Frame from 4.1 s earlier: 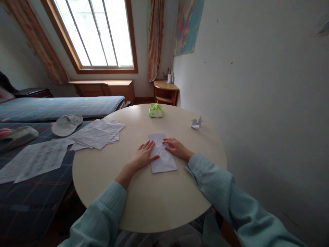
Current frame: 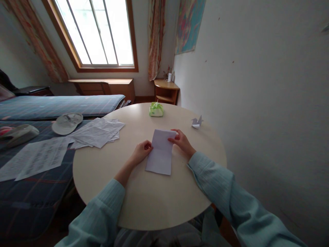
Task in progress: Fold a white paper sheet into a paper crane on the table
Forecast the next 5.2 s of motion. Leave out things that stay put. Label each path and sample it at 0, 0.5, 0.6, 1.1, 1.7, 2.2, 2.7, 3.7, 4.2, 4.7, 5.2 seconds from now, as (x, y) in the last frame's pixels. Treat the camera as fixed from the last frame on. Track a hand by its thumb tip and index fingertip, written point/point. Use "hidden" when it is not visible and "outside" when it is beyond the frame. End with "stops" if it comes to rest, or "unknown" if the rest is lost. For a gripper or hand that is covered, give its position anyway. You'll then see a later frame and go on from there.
white paper sheet: (161, 151) (164, 156) (164, 155) (163, 147) (161, 160) (161, 152) (160, 151) (159, 153) (160, 153) (162, 156) (164, 160)
left hand: (152, 148)/(152, 148) (150, 148)/(155, 149) (150, 147)/(155, 147) (155, 148)/(152, 138) (157, 149)/(159, 146) (153, 143)/(152, 143) (152, 141)/(152, 140) (152, 141)/(151, 142) (152, 141)/(151, 142) (155, 145)/(155, 145) (159, 148)/(159, 150)
right hand: (168, 140)/(169, 133) (167, 148)/(164, 149) (167, 146)/(164, 149) (172, 142)/(165, 142) (164, 148)/(164, 146) (166, 143)/(170, 143) (167, 142)/(170, 142) (167, 142)/(168, 144) (168, 141)/(169, 144) (169, 142)/(171, 146) (165, 146)/(168, 150)

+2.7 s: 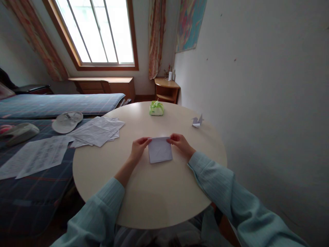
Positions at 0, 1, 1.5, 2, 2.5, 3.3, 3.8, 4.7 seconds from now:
white paper sheet: (160, 150) (159, 152) (160, 151) (162, 155) (164, 159) (160, 149) stops
left hand: (152, 140)/(152, 139) (152, 140)/(151, 141) (152, 140)/(151, 141) (155, 144)/(155, 144) (159, 147)/(159, 149) (153, 140)/(153, 141) stops
right hand: (167, 141)/(170, 141) (167, 141)/(168, 143) (169, 139)/(169, 143) (169, 141)/(171, 145) (165, 145)/(168, 149) (166, 142)/(167, 145) stops

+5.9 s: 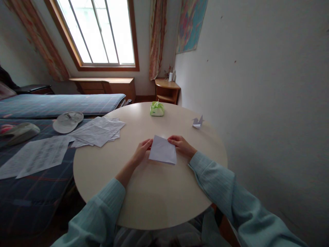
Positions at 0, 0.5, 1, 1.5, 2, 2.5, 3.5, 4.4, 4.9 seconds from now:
white paper sheet: (163, 150) (163, 153) (161, 152) (160, 162) (163, 149) (162, 148) (161, 149) (159, 151) (157, 150)
left hand: (154, 139)/(158, 143) (156, 143)/(157, 136) (156, 144)/(157, 145) (156, 153)/(159, 149) (157, 151)/(161, 149) (159, 153)/(162, 147) (156, 150)/(157, 145) (155, 149)/(155, 142) (154, 149)/(155, 142)
right hand: (168, 141)/(168, 142) (167, 142)/(167, 143) (170, 137)/(165, 139) (168, 143)/(168, 142) (171, 141)/(172, 141) (168, 144)/(165, 141) (172, 141)/(172, 141) (165, 147)/(164, 148) (163, 156)/(161, 157)

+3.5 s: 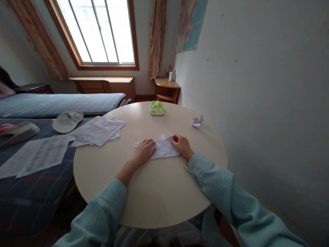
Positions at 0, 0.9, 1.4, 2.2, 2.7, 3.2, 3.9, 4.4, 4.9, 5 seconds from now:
white paper sheet: (161, 149) (158, 151) (157, 150) (157, 151) (158, 149) (155, 144) (155, 147) (160, 163) (155, 140) (155, 139)
left hand: (155, 149)/(157, 145) (155, 148)/(155, 142) (154, 148)/(155, 142) (155, 148)/(159, 144) (158, 150)/(159, 144) (155, 146)/(152, 140) (155, 149)/(151, 142) (156, 149)/(155, 149) (142, 135)/(142, 134) (144, 136)/(144, 135)
right hand: (172, 141)/(171, 141) (165, 147)/(163, 148) (163, 155)/(161, 157) (163, 156)/(161, 158) (163, 149)/(161, 149) (166, 145)/(163, 145) (165, 145)/(168, 142) (170, 138)/(171, 136) (171, 134)/(170, 136) (171, 133)/(169, 136)

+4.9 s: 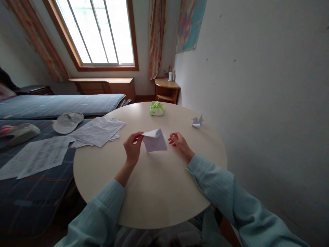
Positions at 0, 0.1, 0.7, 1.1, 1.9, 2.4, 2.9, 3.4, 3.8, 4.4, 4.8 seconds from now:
white paper sheet: (155, 140) (155, 140) (163, 147) (161, 146) (162, 148) (158, 150) (157, 149) (158, 149) (157, 150) (159, 152) (158, 149)
left hand: (142, 135)/(141, 135) (144, 137)/(144, 135) (151, 147)/(154, 146) (155, 151)/(155, 146) (152, 149)/(159, 148) (151, 150)/(157, 145) (152, 149)/(155, 146) (151, 149)/(155, 146) (151, 149)/(157, 145) (159, 150)/(158, 147) (158, 149)/(156, 146)
right hand: (171, 135)/(170, 136) (171, 134)/(169, 137) (169, 140)/(173, 132) (168, 142)/(172, 132) (170, 144)/(168, 136) (166, 153)/(163, 155) (163, 154)/(161, 156) (162, 156)/(161, 157) (162, 155)/(161, 157) (163, 154)/(161, 152) (163, 151)/(159, 145)

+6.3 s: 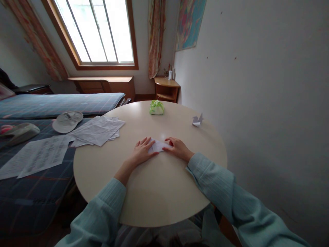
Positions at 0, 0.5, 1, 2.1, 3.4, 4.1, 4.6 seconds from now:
left hand: (158, 152)/(155, 141) (158, 151)/(156, 140) (156, 148)/(156, 141) (153, 149)/(157, 142) (150, 146)/(155, 136) (155, 143)/(159, 141) (152, 140)/(156, 139)
right hand: (163, 148)/(165, 141) (163, 145)/(164, 142) (164, 142)/(165, 142) (165, 142)/(167, 144) (163, 145)/(161, 141) (165, 142)/(163, 141) (165, 140)/(164, 136)

